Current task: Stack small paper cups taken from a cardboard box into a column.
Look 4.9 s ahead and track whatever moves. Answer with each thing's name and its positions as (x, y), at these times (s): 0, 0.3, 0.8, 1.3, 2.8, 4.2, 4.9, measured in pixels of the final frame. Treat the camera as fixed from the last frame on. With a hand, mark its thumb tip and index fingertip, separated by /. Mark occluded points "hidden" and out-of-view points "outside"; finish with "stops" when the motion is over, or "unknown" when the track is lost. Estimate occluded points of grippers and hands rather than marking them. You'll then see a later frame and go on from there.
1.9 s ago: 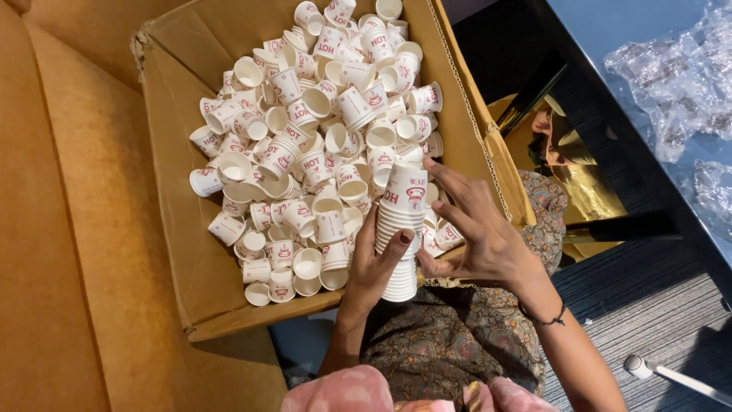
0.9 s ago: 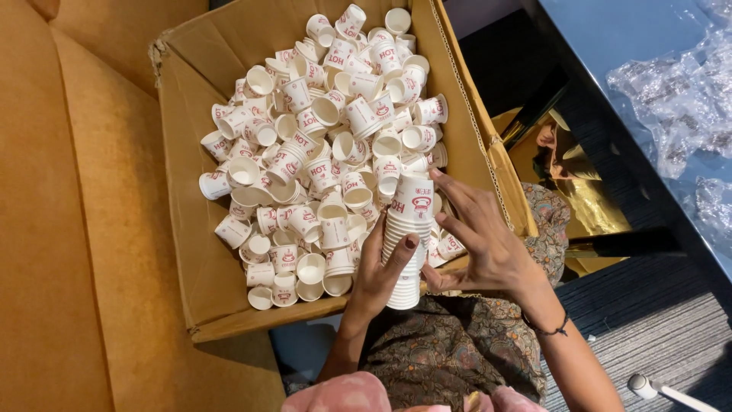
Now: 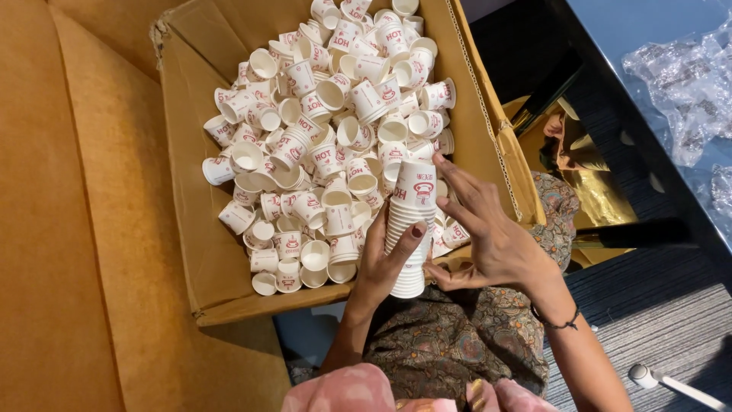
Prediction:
tall stack of white paper cups: (411, 228) (409, 228) (408, 229) (409, 227) (366, 223) (472, 253) outside
clear plastic sleeve: (723, 192) (723, 192) (723, 192) (723, 192) (723, 192) (723, 192) outside
left hand: (419, 231)/(419, 204) (416, 231)/(418, 205) (412, 228)/(417, 207) (413, 226)/(421, 205) (349, 214)/(380, 213) (464, 249)/(450, 206) outside
right hand: (425, 274)/(441, 199) (430, 278)/(435, 196) (423, 275)/(437, 196) (420, 277)/(439, 199) (402, 283)/(407, 271) (456, 314)/(503, 254) outside

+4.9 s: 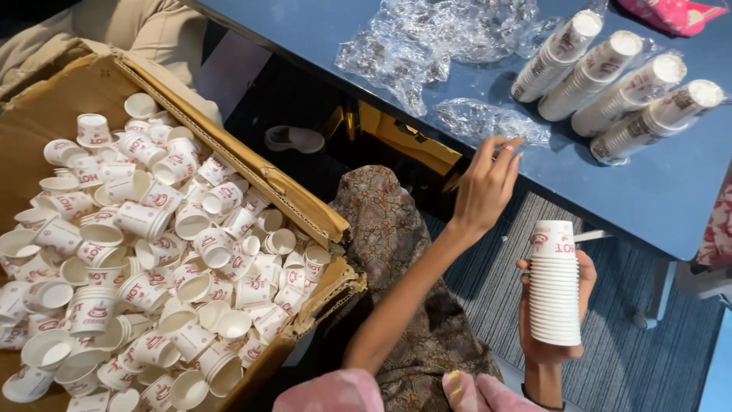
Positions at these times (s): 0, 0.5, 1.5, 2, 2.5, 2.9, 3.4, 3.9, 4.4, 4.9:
tall stack of white paper cups: (554, 283) (541, 273) (445, 287) (441, 285) (447, 278) (450, 281) (458, 283) (458, 280) (464, 269) (468, 279)
clear plastic sleeve: (492, 121) (442, 139) (374, 223) (377, 233) (378, 234) (381, 236) (390, 234) (404, 225) (410, 202) (443, 213)
left hand: (517, 156)/(517, 142) (463, 167)/(461, 162) (393, 241)/(394, 232) (396, 248)/(397, 241) (399, 261)/(405, 253) (405, 265)/(414, 252) (410, 267)/(420, 258) (409, 266)/(419, 255) (411, 257)/(415, 247) (415, 246)/(411, 231)
right hand: (578, 348)/(573, 254) (570, 302)/(552, 242) (461, 283)/(444, 262) (452, 287)/(438, 265) (459, 282)/(449, 257) (459, 286)/(445, 261) (480, 287)/(453, 277) (474, 291)/(456, 277) (492, 285)/(468, 263) (491, 293)/(477, 244)

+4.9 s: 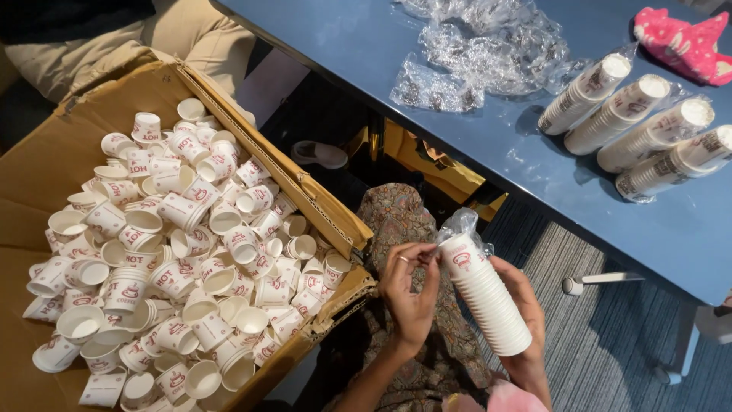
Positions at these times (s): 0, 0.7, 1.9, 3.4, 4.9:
tall stack of white paper cups: (485, 295) (485, 297) (480, 283) (464, 271) (442, 284)
clear plastic sleeve: (462, 229) (444, 201) (456, 196) (460, 223) (440, 284)
left hand: (434, 260)/(430, 244) (438, 262)/(440, 256) (453, 294)/(457, 292) (438, 278)/(439, 272) (446, 317)/(445, 316)
right hand: (508, 310)/(494, 262) (516, 305)/(485, 262) (472, 296)/(494, 265) (459, 293)/(483, 261) (445, 302)/(459, 260)

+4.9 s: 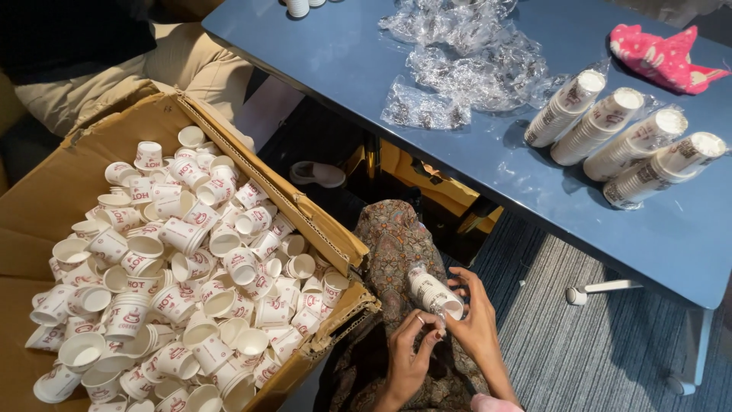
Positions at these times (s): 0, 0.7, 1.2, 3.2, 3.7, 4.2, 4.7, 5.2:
tall stack of white paper cups: (436, 295) (438, 315) (425, 315) hidden hidden hidden hidden hidden
clear plastic sleeve: (433, 295) (443, 319) (425, 315) hidden hidden hidden hidden hidden
left hand: (440, 327)/(440, 327) (441, 331)/(435, 301) (416, 310)/(425, 300) (190, 376)/(187, 371) (215, 374)/(200, 367) (213, 372)/(194, 362) (254, 347)/(189, 327) (229, 345)/(173, 338)
right hand: (440, 313)/(452, 270) (447, 319)/(447, 297) (447, 337)/(442, 320) unknown

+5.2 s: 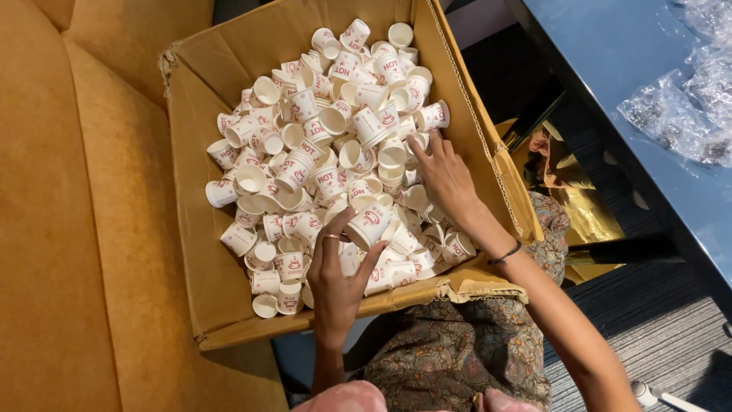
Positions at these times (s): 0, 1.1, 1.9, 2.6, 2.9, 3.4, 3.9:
short stack of white paper cups: (368, 225) (363, 218) (312, 231) (334, 229) (363, 237) (358, 240) (378, 246)
left hand: (382, 247)/(347, 213) (369, 239)/(339, 209) (320, 242)/(292, 222) (339, 239)/(319, 214) (366, 240)/(351, 217) (376, 252)/(347, 226) (388, 263)/(365, 229)
right hand: (427, 172)/(415, 135) (402, 249)/(411, 240) (377, 294)/(359, 258) (382, 261)/(370, 227) (396, 232)/(383, 200) (398, 248)/(403, 206) (398, 254)/(401, 216)

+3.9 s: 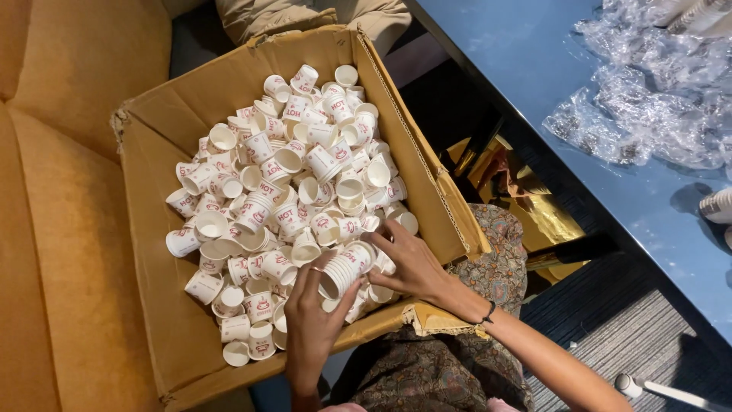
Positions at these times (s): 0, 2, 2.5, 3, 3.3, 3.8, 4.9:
white paper cup with red print: hidden hidden hidden (405, 239) (414, 240) (381, 260) hidden
right hand: (369, 274)/(367, 236) (382, 282)/(372, 253) (405, 276)/(413, 265) (407, 223)/(393, 226) (400, 217)/(381, 219) (360, 217)/(340, 235) (368, 272)/(352, 237)

